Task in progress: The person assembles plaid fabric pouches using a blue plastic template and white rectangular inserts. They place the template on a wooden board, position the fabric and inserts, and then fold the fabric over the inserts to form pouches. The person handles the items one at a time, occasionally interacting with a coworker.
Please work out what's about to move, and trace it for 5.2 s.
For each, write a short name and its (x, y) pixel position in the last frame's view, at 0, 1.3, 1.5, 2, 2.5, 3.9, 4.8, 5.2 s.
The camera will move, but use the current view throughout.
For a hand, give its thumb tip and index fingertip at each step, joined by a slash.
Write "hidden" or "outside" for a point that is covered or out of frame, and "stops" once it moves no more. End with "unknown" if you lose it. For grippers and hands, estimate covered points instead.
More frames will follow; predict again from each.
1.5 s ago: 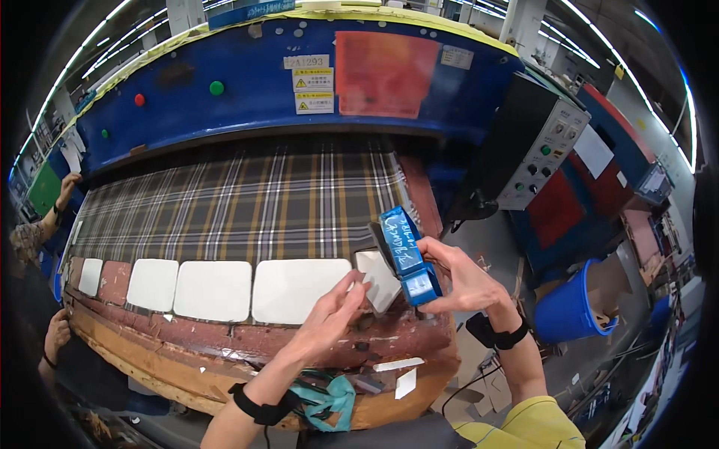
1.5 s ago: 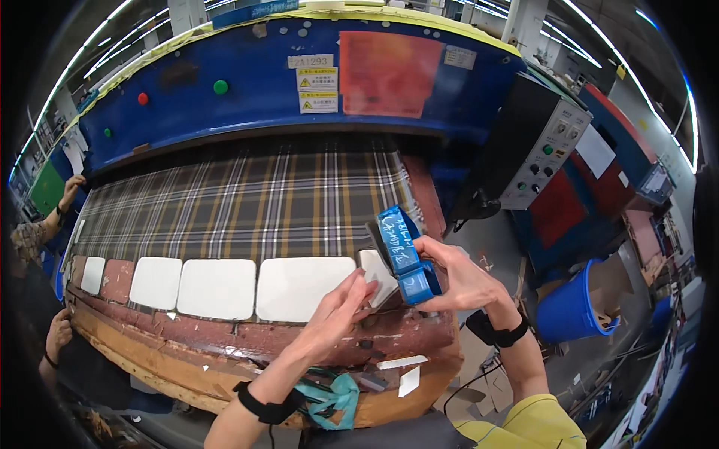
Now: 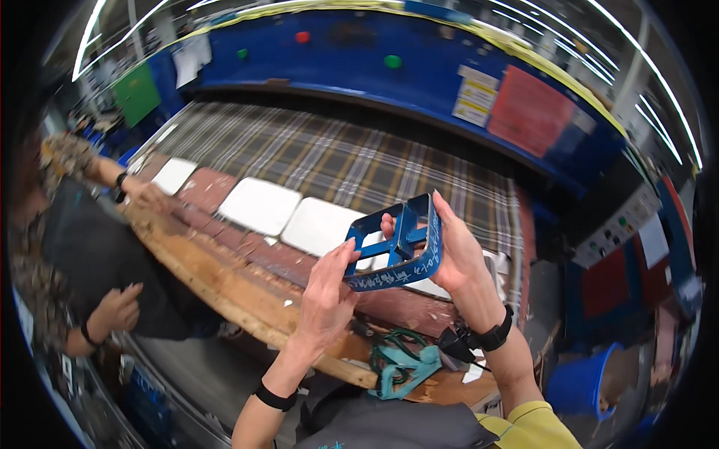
small blue cutting die: (393, 244) (279, 276) (279, 276) (282, 271) (288, 269) (351, 241) (583, 77) (567, 70)
left hand: (356, 291)/(352, 240) (299, 308)/(250, 296) (296, 308)/(251, 295) (299, 305)/(255, 286) (308, 302)/(261, 273) (295, 299)/(263, 271) (289, 312)/(278, 294) (282, 305)/(273, 289)
right hand: (436, 193)/(405, 211) (306, 231)/(288, 264) (304, 232)/(287, 261) (306, 234)/(290, 259) (310, 246)/(308, 269) (363, 261)/(364, 253) (575, 97)/(594, 83) (574, 76)/(586, 69)

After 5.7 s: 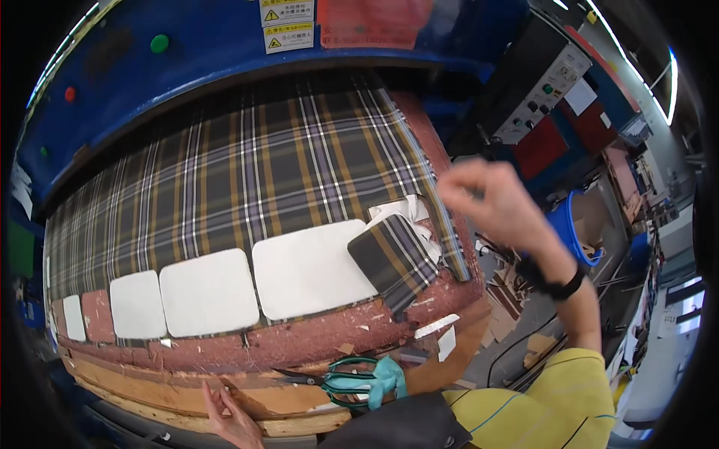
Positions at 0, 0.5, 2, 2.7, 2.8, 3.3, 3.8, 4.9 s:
stack of cut plaid fabric pieces: (392, 260) (392, 256) (271, 387) (272, 448) outside outside hidden hidden
left hand: (225, 391)/(206, 380) (225, 384)/(209, 372) (246, 386)/(216, 355) (243, 429)/(216, 403) outside/(203, 427) outside outside outside
right hand: (446, 192)/(448, 191) (416, 264)/(431, 249) (256, 356)/(263, 342) (278, 427)/(268, 414) outside outside unknown

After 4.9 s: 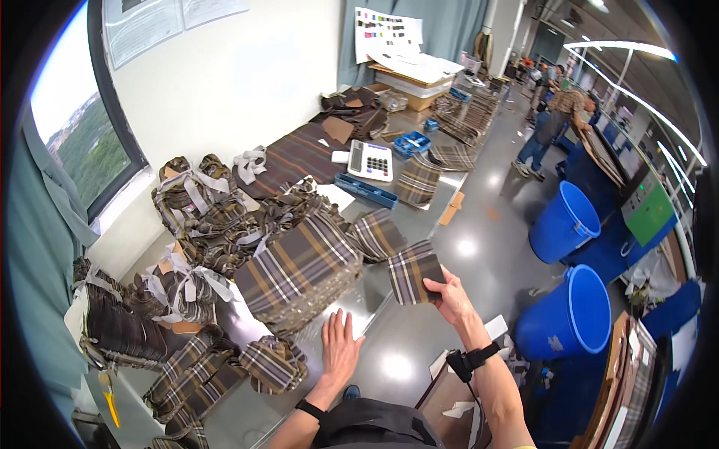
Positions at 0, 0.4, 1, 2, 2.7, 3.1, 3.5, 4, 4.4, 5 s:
stack of cut plaid fabric pieces: (415, 273) (379, 237) (377, 240) (377, 240) (377, 240) (377, 240) hidden hidden hidden hidden
left hand: (363, 338)/(347, 315) (368, 342)/(352, 317) (363, 341)/(346, 318) (293, 235)/(295, 208) (304, 195)/(308, 173) (435, 216)/(444, 196) (556, 336)/(575, 327) (597, 398)/(608, 392) (595, 409)/(598, 407) (597, 402)/(597, 392)
right hand: (424, 281)/(422, 263) (402, 242)/(406, 231) (428, 272)/(427, 270) (450, 257)/(448, 264) (477, 297)/(473, 303) (496, 356)/(489, 357) (548, 441)/(544, 439) outside outside unknown

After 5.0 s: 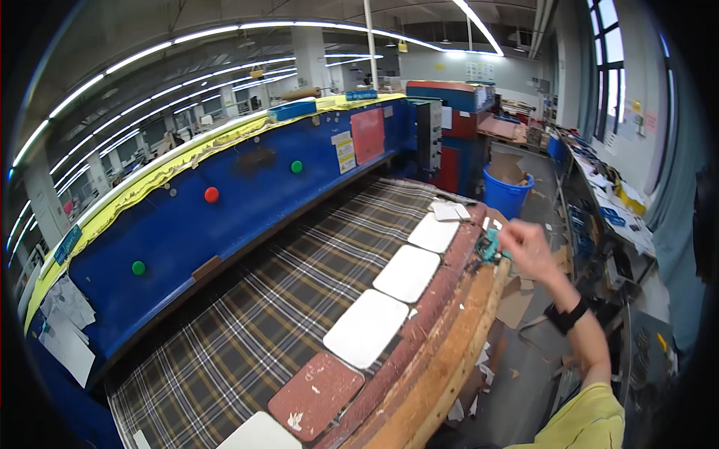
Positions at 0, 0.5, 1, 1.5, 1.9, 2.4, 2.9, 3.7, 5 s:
large blue cutting die with cross brace: (293, 110) (293, 110) (297, 109) (290, 120) (295, 229) (244, 439) (238, 441) (204, 436) (173, 440)
right hand: (501, 234)/(502, 241) (344, 117)/(348, 110) (303, 122)/(307, 109) (314, 142)/(315, 133) (359, 235)/(356, 228) (308, 418)/(299, 416) (309, 429)/(277, 422) outside/(238, 421) (195, 433)/(200, 422)

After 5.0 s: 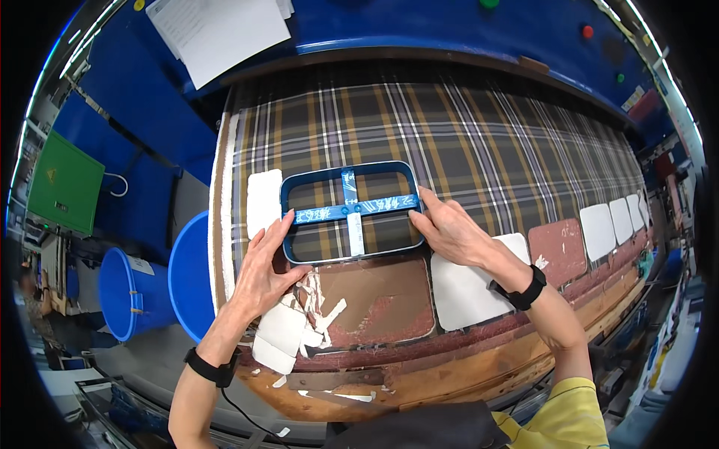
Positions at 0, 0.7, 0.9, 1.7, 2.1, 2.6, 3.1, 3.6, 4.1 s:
large blue cutting die with cross brace: (352, 210) (347, 210) (350, 214) (348, 219) (352, 218) (349, 220) (349, 220) (363, 209) (355, 196)
left hand: (307, 272)/(293, 211) (304, 277)/(289, 218) (308, 276)/(291, 216) (300, 283)/(283, 227) (310, 283)/(268, 218) (302, 284)/(289, 231) (306, 283)/(292, 230) (321, 272)/(307, 219) (328, 246)/(303, 195)
right hand: (415, 216)/(420, 202) (403, 255)/(411, 226) (406, 261)/(417, 239) (407, 262)/(417, 247) (410, 263)/(422, 251) (409, 262)/(418, 246) (408, 262)/(418, 248) (416, 256)/(427, 242) (405, 233)/(427, 225)

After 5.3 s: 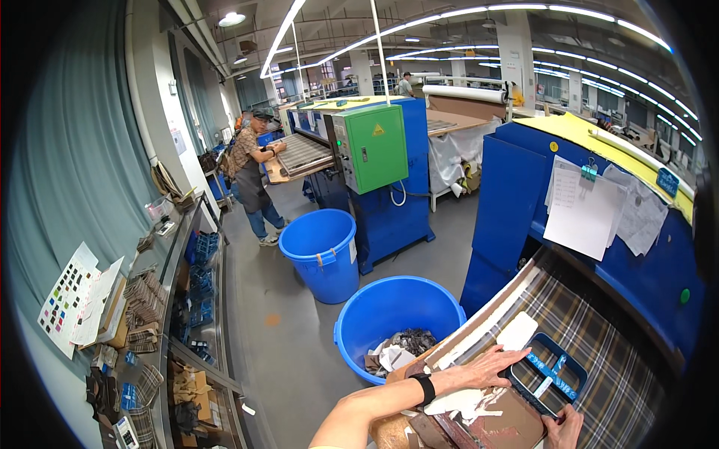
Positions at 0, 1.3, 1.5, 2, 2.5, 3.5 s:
left hand: (505, 386)/(529, 346) (505, 385)/(527, 348) (504, 387)/(527, 350) (494, 383)/(517, 352) (498, 385)/(526, 348) (503, 406)/(531, 373)

